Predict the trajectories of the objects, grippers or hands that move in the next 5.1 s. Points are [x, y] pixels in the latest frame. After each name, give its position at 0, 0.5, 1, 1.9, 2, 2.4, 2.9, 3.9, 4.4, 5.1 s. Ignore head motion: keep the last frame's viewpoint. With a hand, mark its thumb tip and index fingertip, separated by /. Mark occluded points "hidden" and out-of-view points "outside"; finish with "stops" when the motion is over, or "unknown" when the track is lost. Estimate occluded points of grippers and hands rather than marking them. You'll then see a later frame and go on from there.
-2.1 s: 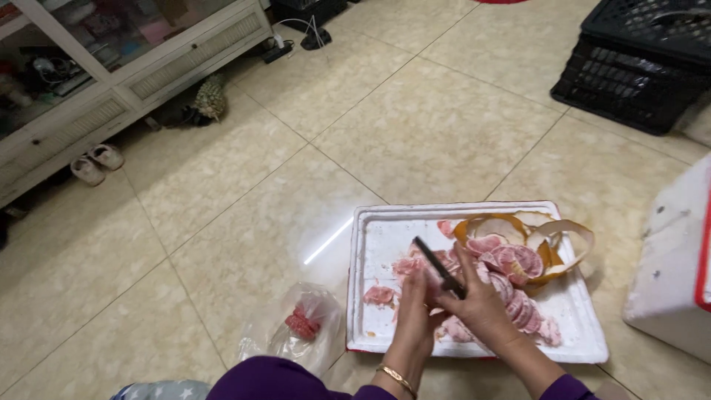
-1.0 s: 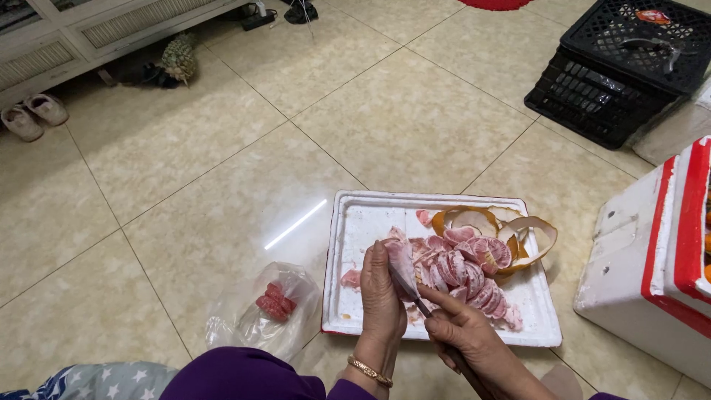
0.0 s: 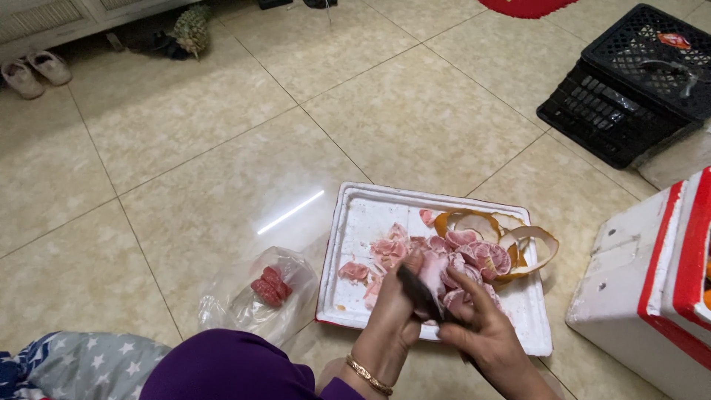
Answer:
dark-bladed knife: [433, 308] [433, 292] [477, 295] [469, 269] [456, 312] hidden hidden hidden hidden hidden
pink pomelo segment: [429, 278] [428, 287] [427, 300] [423, 308] [404, 296] [383, 277] [392, 271] [395, 269] stops
left hand: [423, 250]/[428, 257] [429, 250]/[441, 258] [437, 266]/[444, 258] [435, 289]/[435, 285] [417, 269]/[427, 273] [372, 246]/[385, 254] [379, 244]/[386, 247] [380, 242]/[386, 244] [381, 243]/[389, 243] [382, 241]/[393, 252]
right hand: [440, 329]/[450, 271] [437, 317]/[444, 261] [480, 292]/[463, 284] [458, 247]/[449, 251] [433, 282]/[426, 263] [406, 290]/[410, 288] [399, 283]/[400, 283] [405, 287]/[403, 284] [405, 288]/[406, 289] [408, 280]/[409, 279]

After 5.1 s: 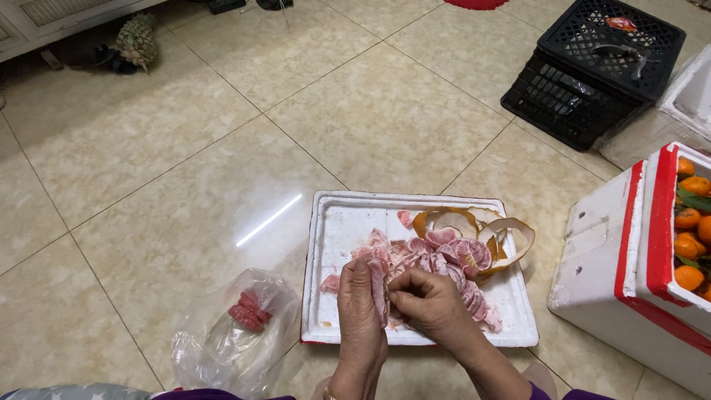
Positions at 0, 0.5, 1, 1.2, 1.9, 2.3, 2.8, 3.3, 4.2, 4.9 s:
pink pomelo segment: [379, 291] [382, 292] [398, 279] [399, 274] [378, 280] [367, 282] [372, 287] [375, 285] [385, 267] [388, 270]
left hand: [359, 260]/[372, 270] [363, 261]/[376, 273] [398, 271]/[407, 269] [403, 273]/[403, 254] [363, 272]/[372, 249] [340, 268]/[360, 245] [360, 260]/[369, 256] [366, 261]/[376, 268] [370, 270]/[358, 256] [379, 273]/[374, 264]
right hand: [391, 297]/[391, 295] [393, 288]/[393, 284] [406, 279]/[406, 285] [410, 276]/[413, 285] [392, 298]/[396, 304] [396, 305]/[400, 305] [387, 299]/[394, 297] [419, 249]/[414, 253] [406, 271]/[410, 241] [403, 262]/[402, 254]

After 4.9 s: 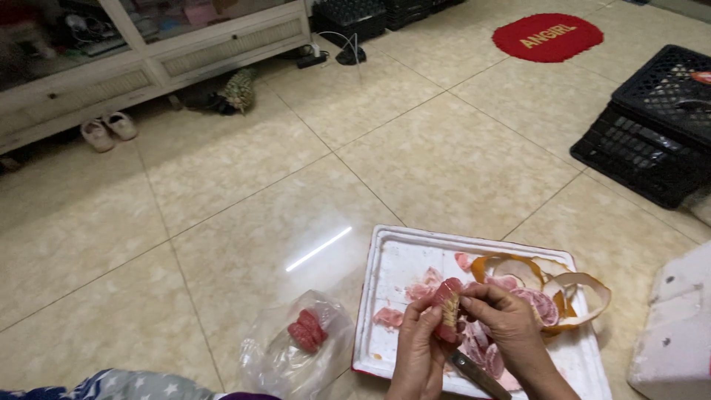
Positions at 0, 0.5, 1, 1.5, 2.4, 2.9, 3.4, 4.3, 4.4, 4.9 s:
pink pomelo segment: [448, 308] [456, 321] [448, 319] [447, 316] [435, 321] [424, 320] [419, 320] [434, 320] stops
left hand: [439, 309]/[434, 300] [450, 313]/[450, 298] [455, 316]/[444, 302] [463, 322]/[449, 306] [421, 303]/[430, 292] [424, 302]/[427, 301] [399, 295]/[419, 287] [428, 306]/[425, 290] [434, 307]/[429, 291] [428, 303]/[426, 288]
right hand: [463, 302]/[463, 294] [468, 310]/[466, 305] [463, 314]/[463, 305] [464, 309]/[464, 302] [455, 329]/[455, 326] [455, 329]/[464, 336] [465, 305]/[481, 318] [446, 311]/[447, 306] [443, 308]/[446, 305] [442, 317]/[446, 312]

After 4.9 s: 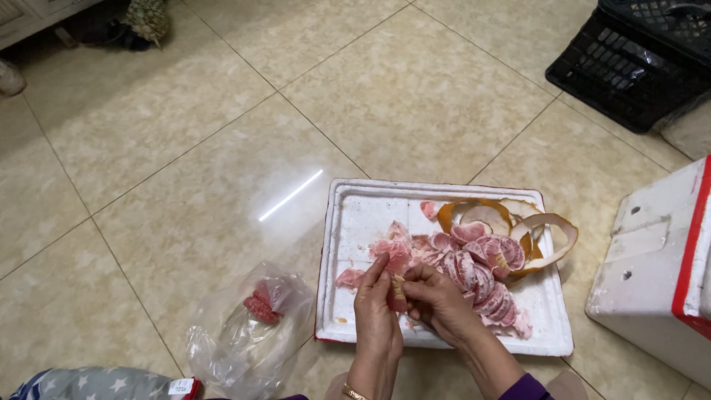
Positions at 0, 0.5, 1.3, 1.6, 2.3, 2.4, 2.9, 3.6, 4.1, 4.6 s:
pink pomelo segment: [397, 287] [397, 287] [402, 282] [395, 275] [397, 278] [396, 277] [396, 277] [388, 273] [376, 268] [382, 270]
left hand: [387, 272]/[385, 254] [387, 274]/[386, 257] [392, 275]/[389, 255] [394, 279]/[388, 255] [393, 270]/[383, 251] [390, 271]/[381, 251] [389, 271]/[383, 250] [385, 273]/[375, 253] [377, 270]/[362, 255] [381, 270]/[367, 255]
right hand: [403, 286]/[408, 280] [410, 288]/[414, 283] [402, 287]/[408, 280] [400, 285]/[408, 287] [406, 274]/[409, 276] [410, 276]/[415, 276] [402, 285]/[411, 286] [394, 289]/[405, 296] [388, 278]/[398, 286] [387, 272]/[395, 271]

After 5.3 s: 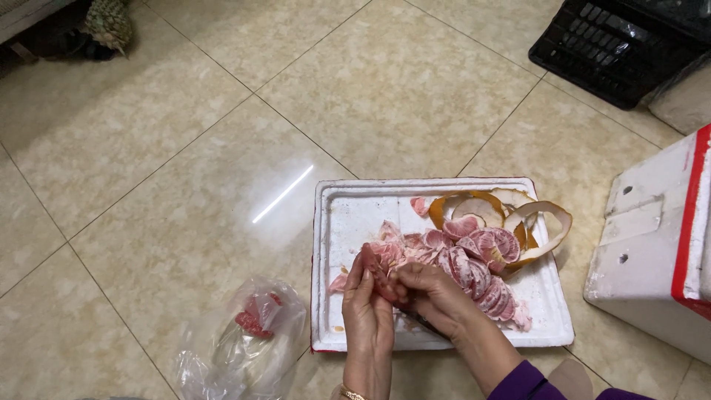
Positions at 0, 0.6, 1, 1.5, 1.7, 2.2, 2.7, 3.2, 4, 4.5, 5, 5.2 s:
dark-bladed knife: [418, 318] [418, 318] [418, 318] [418, 318] [418, 318] [418, 318] [418, 318] [416, 312] [448, 337] [421, 373] [416, 371] [410, 375]
pink pomelo segment: [379, 274] [381, 277] [378, 277] [379, 275] [380, 276] [383, 276] [380, 276] [369, 283] [368, 291] [367, 297] stops
left hand: [371, 273]/[362, 254] [374, 272]/[369, 252] [368, 272]/[362, 252] [370, 269]/[365, 249] [370, 269]/[366, 249] [372, 270]/[368, 250] [370, 271]/[366, 251] [347, 266]/[361, 254] [338, 269]/[360, 261] [337, 278]/[353, 279] [342, 278]/[356, 284] [337, 278]/[354, 286]
right hand: [398, 274]/[399, 279] [390, 291]/[394, 291] [398, 288]/[398, 287] [391, 295]/[390, 298] [391, 298]/[389, 296] [388, 296]/[391, 299] [394, 293]/[396, 289] [428, 314]/[417, 293] [446, 344]/[435, 288] [422, 384]/[413, 322] [416, 382]/[408, 320] [409, 381]/[403, 320]

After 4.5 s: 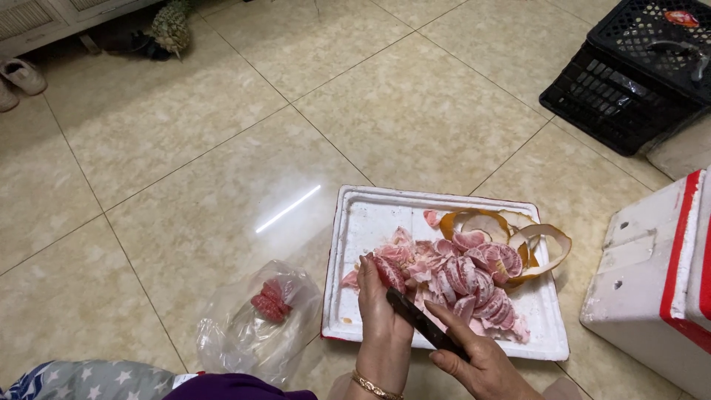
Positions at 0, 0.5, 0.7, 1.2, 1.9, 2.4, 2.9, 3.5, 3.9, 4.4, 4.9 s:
dark-bladed knife: [437, 336] [432, 333] [429, 331] [422, 310] [443, 327] [431, 310] [432, 325] [421, 297] [515, 352] [435, 318] [426, 295]
pink pomelo segment: [389, 277] [390, 275] [387, 273] [395, 268] [396, 266] [399, 265] [393, 268] [394, 261] [403, 272] [394, 261] [397, 261]
left hand: [364, 256]/[377, 261] [369, 257]/[380, 264] [366, 254]/[379, 264] [378, 251]/[382, 243] [372, 245]/[390, 235] [377, 247]/[385, 237] [368, 245]/[380, 236] [388, 256]/[384, 239] [381, 245]/[389, 229] [374, 248]/[378, 231] [362, 262]/[378, 237]
right hand: [433, 355]/[429, 302] [428, 352]/[425, 299] [424, 348]/[422, 295] [431, 332]/[419, 285] [440, 353]/[443, 287] [430, 337]/[425, 279] [430, 350]/[433, 290] [420, 327]/[414, 281] [472, 304]/[461, 256] [426, 347]/[433, 279] [413, 327]/[415, 276]

